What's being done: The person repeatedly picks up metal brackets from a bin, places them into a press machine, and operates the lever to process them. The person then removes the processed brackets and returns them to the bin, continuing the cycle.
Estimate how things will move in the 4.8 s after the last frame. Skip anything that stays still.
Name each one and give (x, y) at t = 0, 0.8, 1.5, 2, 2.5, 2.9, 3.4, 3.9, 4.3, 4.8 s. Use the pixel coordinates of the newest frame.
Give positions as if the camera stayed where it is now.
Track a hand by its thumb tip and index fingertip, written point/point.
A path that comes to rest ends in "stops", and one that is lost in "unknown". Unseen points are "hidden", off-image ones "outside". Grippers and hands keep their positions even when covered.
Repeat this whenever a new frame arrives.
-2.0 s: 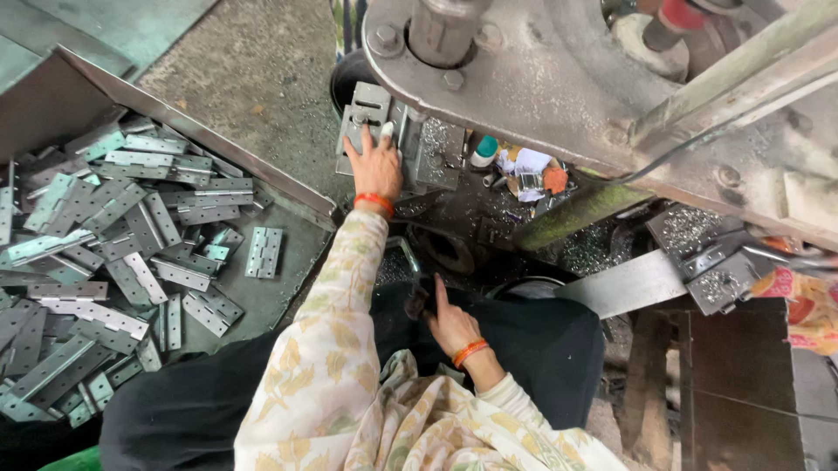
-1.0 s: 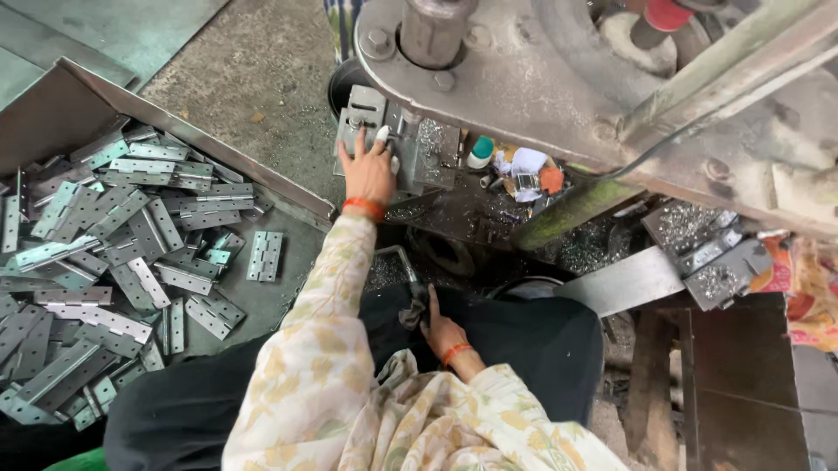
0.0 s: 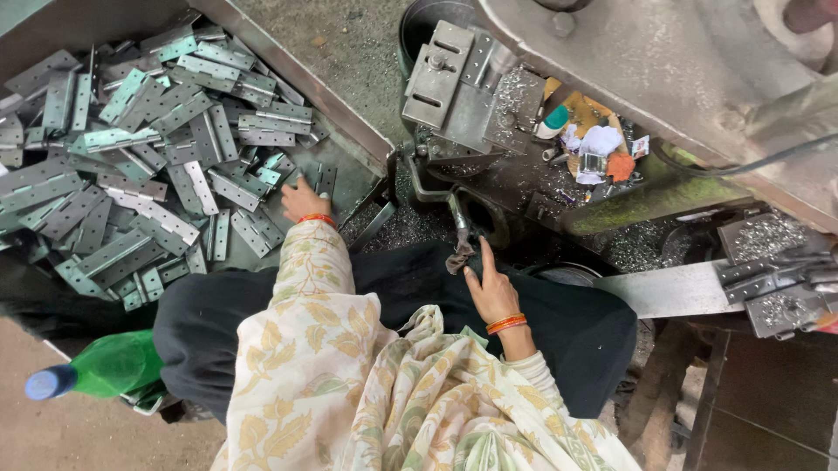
metal press lever with cloth-wrapped grip: (461, 226) (462, 219) (460, 224) (457, 232) (454, 244) (455, 238) (457, 228) (452, 245) (448, 247) (455, 232)
perforated steel hinge bracket: (318, 182) (472, 105) (480, 93) (477, 102) (484, 87) (478, 86) (477, 85) (481, 86) (477, 81) (477, 78)
left hand: (325, 199)/(301, 179) (481, 163)/(480, 127) (458, 126)/(455, 123) (457, 142)/(453, 137) (461, 132)/(457, 123) (461, 120)/(460, 114) (457, 127)/(459, 116) (459, 123)/(461, 111) (460, 111)/(460, 102) (462, 111)/(462, 103)
right hand: (467, 270)/(486, 235) (466, 267)/(489, 231) (466, 270)/(494, 240) (461, 278)/(484, 258) (450, 288)/(475, 269) (461, 283)/(484, 264) (465, 275)/(486, 262) (454, 284)/(475, 267) (448, 290)/(472, 268) (462, 278)/(481, 266)

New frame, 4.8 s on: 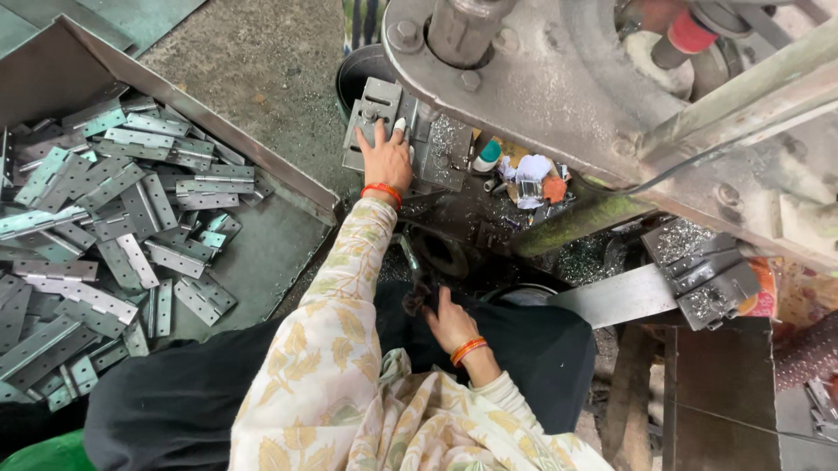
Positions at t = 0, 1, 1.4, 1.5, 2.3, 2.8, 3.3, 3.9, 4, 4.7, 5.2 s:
perforated steel hinge bracket: (412, 124) (406, 167) (411, 174) (414, 181) (409, 161) (413, 155) (414, 150) (416, 146) (416, 143) (416, 129) (414, 119)
left hand: (405, 154)/(404, 147) (399, 207)/(393, 196) (400, 195)/(399, 182) (399, 196)/(399, 178) (398, 194)/(396, 177) (403, 183)/(399, 180) (404, 173)/(402, 173) (402, 173)/(403, 162) (400, 171)/(402, 158) (403, 150)/(402, 144) (402, 157)/(403, 144)
right hand: (426, 310)/(444, 296) (427, 305)/(444, 293) (435, 289)/(448, 276) (444, 263)/(454, 247) (422, 213)/(415, 189) (429, 303)/(443, 272) (429, 306)/(448, 271) (425, 317)/(445, 290) stops

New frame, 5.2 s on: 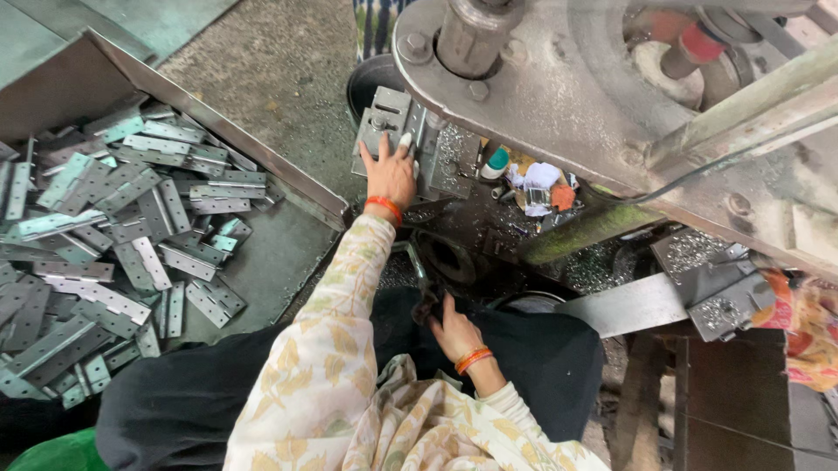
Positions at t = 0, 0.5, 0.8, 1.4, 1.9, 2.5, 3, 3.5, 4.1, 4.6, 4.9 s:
perforated steel hinge bracket: (215, 298) (215, 298) (215, 298) (195, 292) (229, 276) (254, 264) (275, 263) (281, 214) (411, 152) (409, 149) (408, 145)
left hand: (407, 170)/(409, 157) (415, 156)/(412, 143) (349, 196)/(339, 178) (218, 293)/(206, 296) (270, 274)/(258, 265) (247, 267)/(216, 264) (257, 264)/(227, 265) (286, 218)/(279, 205) (407, 198)/(420, 181) (400, 181)/(391, 180) (401, 180)/(392, 179)

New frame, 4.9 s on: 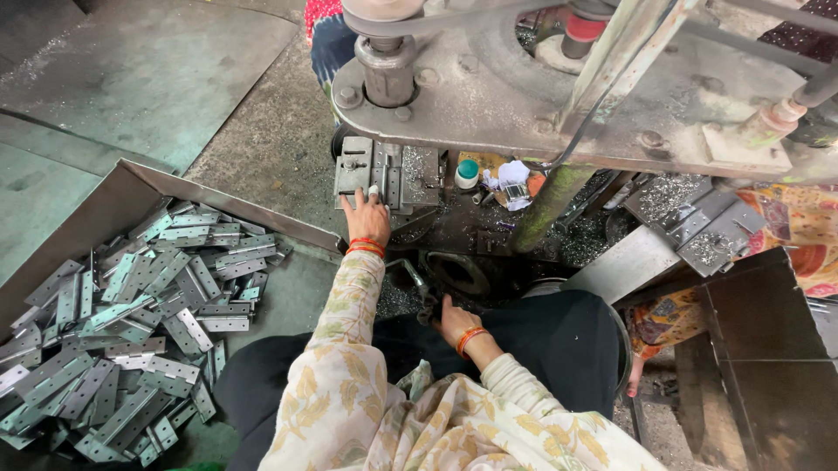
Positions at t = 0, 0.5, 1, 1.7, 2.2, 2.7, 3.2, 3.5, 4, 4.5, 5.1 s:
metal press lever with cloth-wrapped grip: (419, 281) (425, 296) (423, 302) (420, 307) (417, 297) (424, 311) (418, 298) (418, 287) (421, 286) (409, 276) (409, 276)
perforated steel hinge bracket: (385, 179) (390, 177) (388, 185) (384, 171) (387, 171) (387, 168) (382, 164) (387, 189) (389, 196) (414, 201) (392, 195)
left hand: (384, 209)/(378, 211) (388, 206)/(382, 201) (386, 207)/(385, 202) (381, 193)/(382, 184) (383, 192)/(383, 185) (389, 191)/(385, 189) (380, 194)/(380, 190) (385, 223)/(382, 220) (384, 218)/(383, 207) (386, 211)/(388, 195) (396, 217)/(383, 207)
right hand: (433, 323)/(448, 301) (439, 333)/(453, 307) (442, 344)/(457, 322) (431, 345)/(450, 320) (435, 342)/(450, 314) (441, 354)/(454, 326) (437, 338)/(451, 320) (436, 326)/(452, 313) (439, 324)/(454, 306) (432, 213)/(438, 195) (412, 259)/(413, 243)

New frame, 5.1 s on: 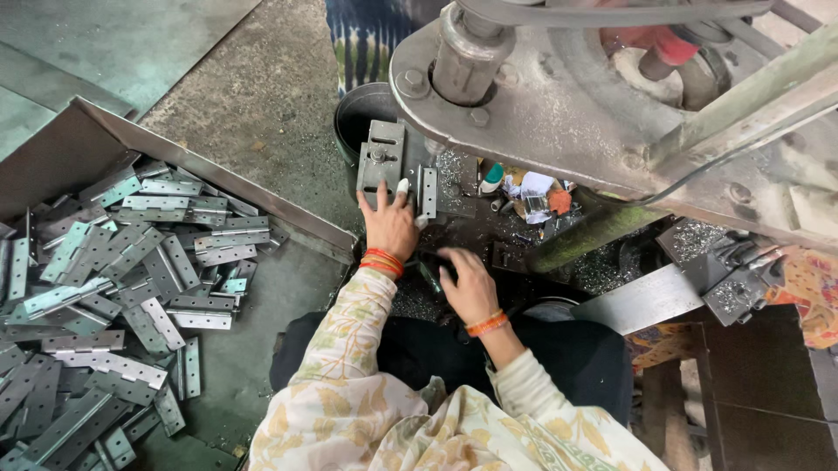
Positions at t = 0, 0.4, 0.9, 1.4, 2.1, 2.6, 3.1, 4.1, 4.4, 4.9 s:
metal press lever with cloth-wrapped grip: (432, 281) (432, 290) (429, 290) (431, 300) (431, 293) (429, 301) (429, 311) (435, 287) stops
perforated steel hinge bracket: (420, 192) (413, 181) (411, 166) (415, 166) (415, 161) (410, 154) stops
perforated steel hinge bracket: (186, 369) (186, 369) (186, 369) (186, 369) (186, 369) (186, 369) (186, 369) (184, 363) (192, 366) (200, 346)
left hand: (423, 219)/(407, 203) (406, 206)/(401, 203) (407, 201)/(404, 194) (405, 201)/(405, 190) (406, 204)/(402, 192) (408, 198)/(404, 190) (410, 189)/(405, 181) (208, 360)/(191, 351) (243, 358)/(228, 342) (226, 353)/(215, 344)
right hand: (443, 271)/(445, 252) (445, 334)/(458, 297) (445, 342)/(458, 303) (441, 342)/(454, 303) (443, 337)/(458, 301) (436, 346)/(454, 312) (434, 349)/(454, 322) (453, 329)/(463, 304) stops

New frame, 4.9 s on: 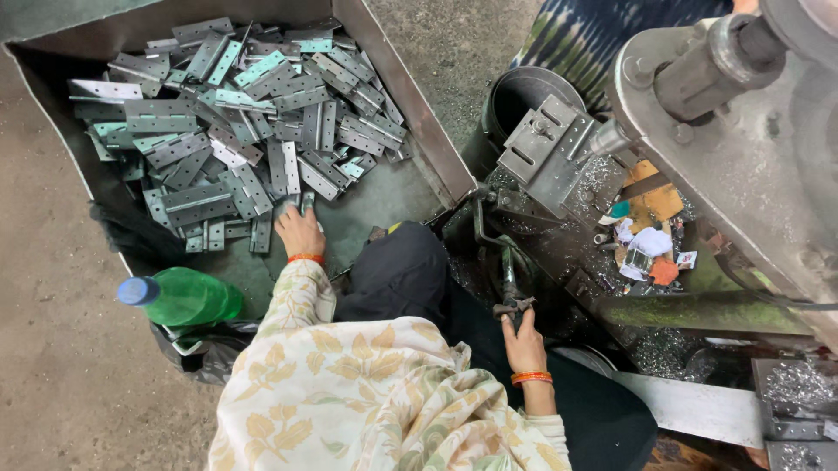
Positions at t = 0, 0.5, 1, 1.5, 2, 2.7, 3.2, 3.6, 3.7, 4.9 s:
metal press lever with cloth-wrapped grip: (508, 275) (501, 280) (504, 278) (503, 282) (500, 284) (504, 277) (484, 292) (501, 279) (492, 281) (499, 281)
perforated steel hinge bracket: (299, 207) (331, 231) (439, 148) (553, 173) (549, 177) (554, 169) (559, 164) (553, 169) (554, 163) (565, 156)
left hand: (312, 225)/(309, 213) (340, 232)/(330, 213) (434, 159)/(440, 130) (523, 203)/(545, 191) (521, 202)/(537, 195) (521, 200)/(539, 195) (528, 202)/(546, 191) (527, 188)/(529, 180) stops
right hand: (505, 319)/(524, 309) (493, 321)/(517, 306) (493, 321)/(519, 305) (492, 323)/(521, 307) (490, 326)/(519, 313) (495, 320)/(516, 316) (468, 331)/(496, 323) (494, 322)/(512, 322) (482, 328)/(506, 321) (490, 319)/(510, 317)

